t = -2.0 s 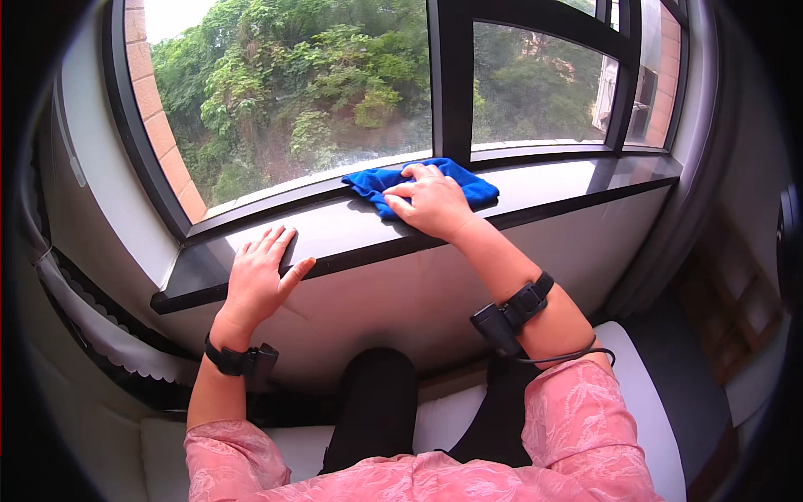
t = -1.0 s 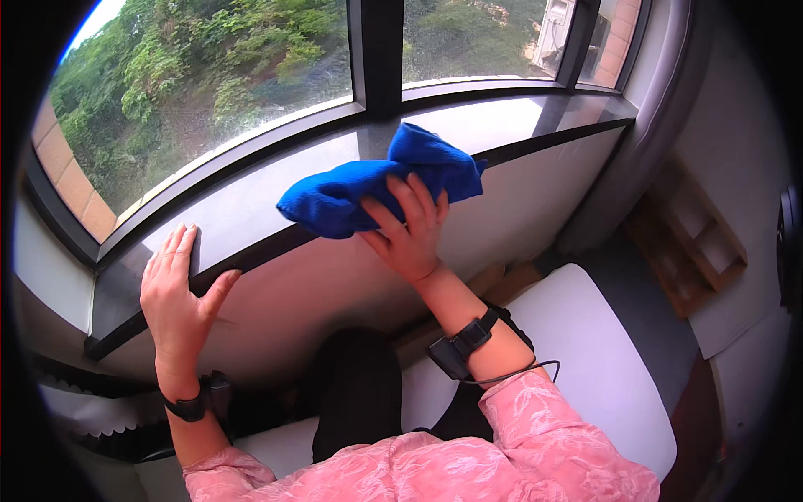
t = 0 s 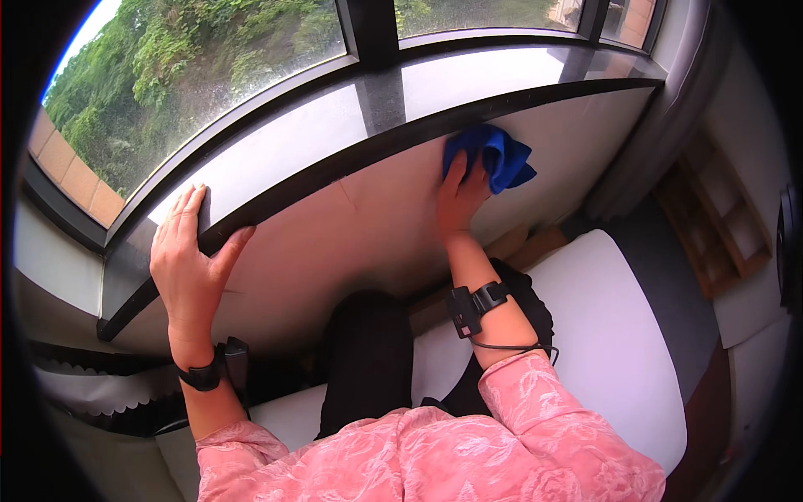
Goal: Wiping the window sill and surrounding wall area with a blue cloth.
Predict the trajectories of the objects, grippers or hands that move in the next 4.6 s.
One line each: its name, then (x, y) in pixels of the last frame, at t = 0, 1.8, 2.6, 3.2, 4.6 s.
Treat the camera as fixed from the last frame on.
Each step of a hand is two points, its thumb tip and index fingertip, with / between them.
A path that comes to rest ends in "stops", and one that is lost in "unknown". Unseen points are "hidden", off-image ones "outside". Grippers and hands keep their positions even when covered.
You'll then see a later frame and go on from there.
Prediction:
blue cloth: (489, 156) (434, 254) (411, 244) (382, 215) (374, 232)
left hand: (242, 228)/(197, 189) (317, 380)/(323, 365) (322, 350)/(324, 339) (329, 328)/(319, 322) (329, 337)/(323, 329)
right hand: (452, 161)/(474, 151) (457, 224)/(446, 222) (435, 214)/(414, 212) (351, 248)/(354, 227) (338, 260)/(335, 249)

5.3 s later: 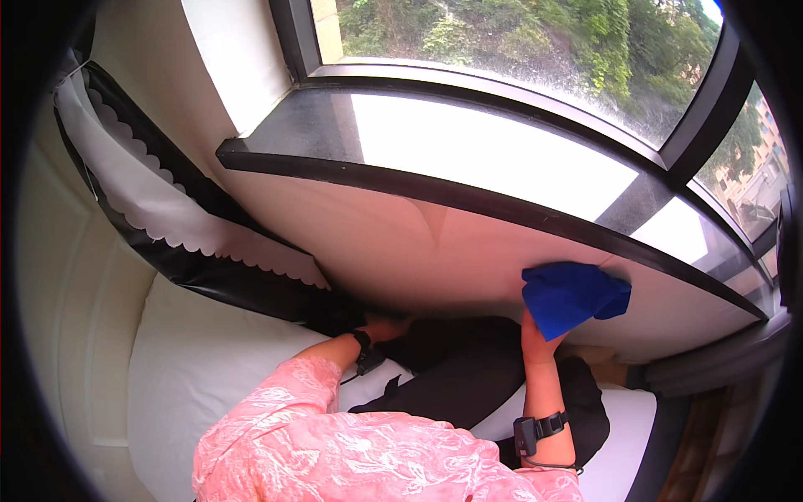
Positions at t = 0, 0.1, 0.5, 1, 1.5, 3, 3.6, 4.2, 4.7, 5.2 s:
blue cloth: (572, 296) (573, 294) (526, 265) (491, 287) (411, 269) (663, 289) (654, 292) (624, 329) (697, 316) (654, 272)
left hand: (412, 324)/(410, 314) (414, 324)/(414, 313) (409, 319)/(408, 315) (430, 237)/(437, 218) (405, 225)/(412, 212) (623, 272)/(664, 220) (616, 247)/(664, 230) (616, 232)/(659, 229) (611, 228)/(652, 220) (615, 236)/(651, 218)
right hand: (530, 291)/(536, 282) (531, 290)/(535, 281) (483, 267)/(487, 250) (479, 297)/(468, 280) (419, 291)/(411, 291) (637, 281)/(648, 273) (636, 276)/(656, 269) (630, 313)/(621, 310) (691, 303)/(698, 299) (630, 262)/(662, 251)

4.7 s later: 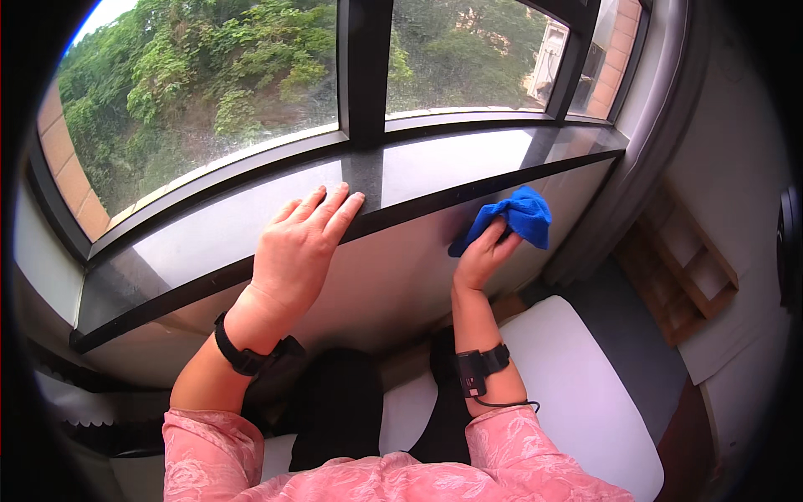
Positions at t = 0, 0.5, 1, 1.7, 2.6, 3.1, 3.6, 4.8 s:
blue cloth: (512, 218) (405, 229) (349, 230) (325, 230) (534, 156) (497, 142) (500, 151) (473, 164)
left hand: (321, 232)/(352, 193) (331, 234)/(351, 193) (279, 286)/(279, 211) (186, 268)/(187, 208) (359, 228)/(356, 183) (369, 216)/(366, 176) (371, 223)/(367, 183) (372, 217)/(369, 184)
right hand: (492, 215)/(502, 204) (375, 238)/(398, 206) (311, 257)/(307, 229) (282, 264)/(282, 248) (494, 138)/(500, 147) (428, 144)/(446, 137) (446, 147)/(457, 149) (441, 177)/(445, 174)

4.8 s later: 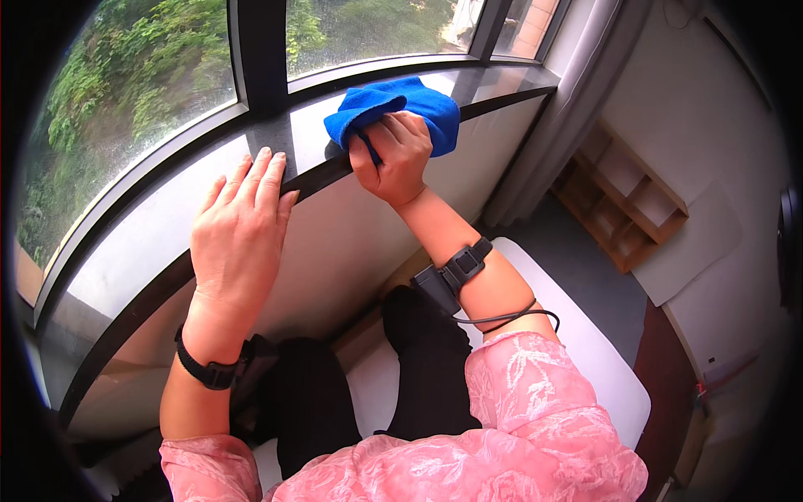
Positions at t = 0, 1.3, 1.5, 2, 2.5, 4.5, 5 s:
blue cloth: (394, 113) (432, 191) (446, 156) (382, 268) (347, 298) (342, 227) (280, 285)
right hand: (359, 133)/(364, 129) (418, 176)/(419, 175) (422, 158)/(425, 152) (360, 239)/(379, 232) (337, 295)/(346, 288) (293, 262)/(299, 241) (260, 315)/(258, 292)

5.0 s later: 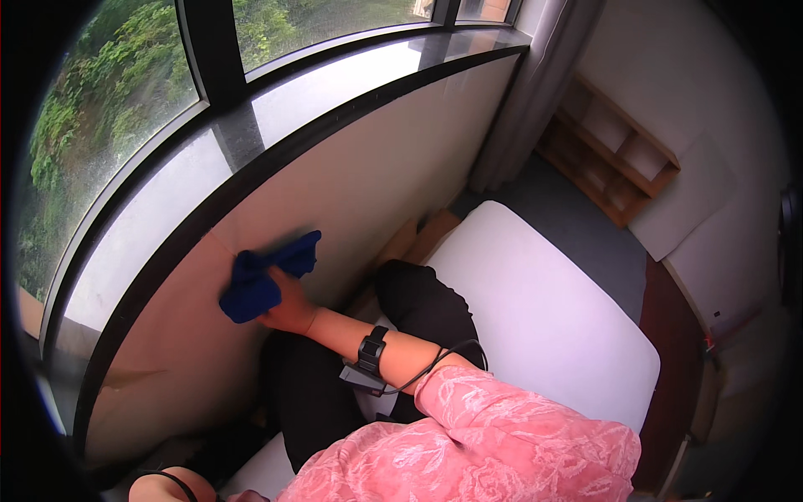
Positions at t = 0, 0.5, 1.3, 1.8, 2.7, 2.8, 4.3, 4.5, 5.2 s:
blue cloth: (265, 275) (242, 282) (214, 312) (207, 310) (227, 328) (225, 329) (309, 308) (328, 303) (305, 290)
right hand: (250, 307)/(244, 285) (229, 322)/(215, 297) (210, 338)/(198, 325) (195, 329)/(181, 310) (229, 349)/(213, 346) (229, 351)/(213, 349) (299, 307)/(300, 297) (322, 295)/(321, 290) (295, 290)/(296, 292)

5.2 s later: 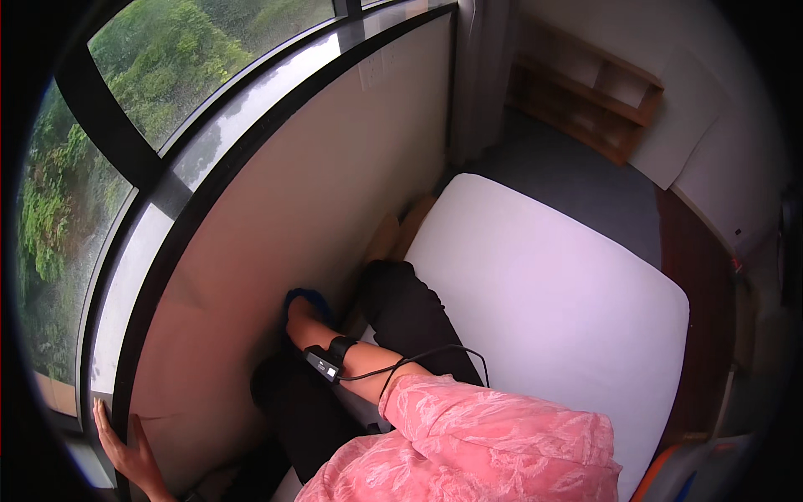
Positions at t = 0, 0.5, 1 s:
blue cloth: (305, 304) (395, 221) (531, 279)
left hand: (122, 420)/(96, 401) (182, 440)/(157, 431) (353, 447)/(331, 429)
right hand: (294, 307)/(297, 308) (417, 188)/(398, 194) (516, 290)/(506, 269)

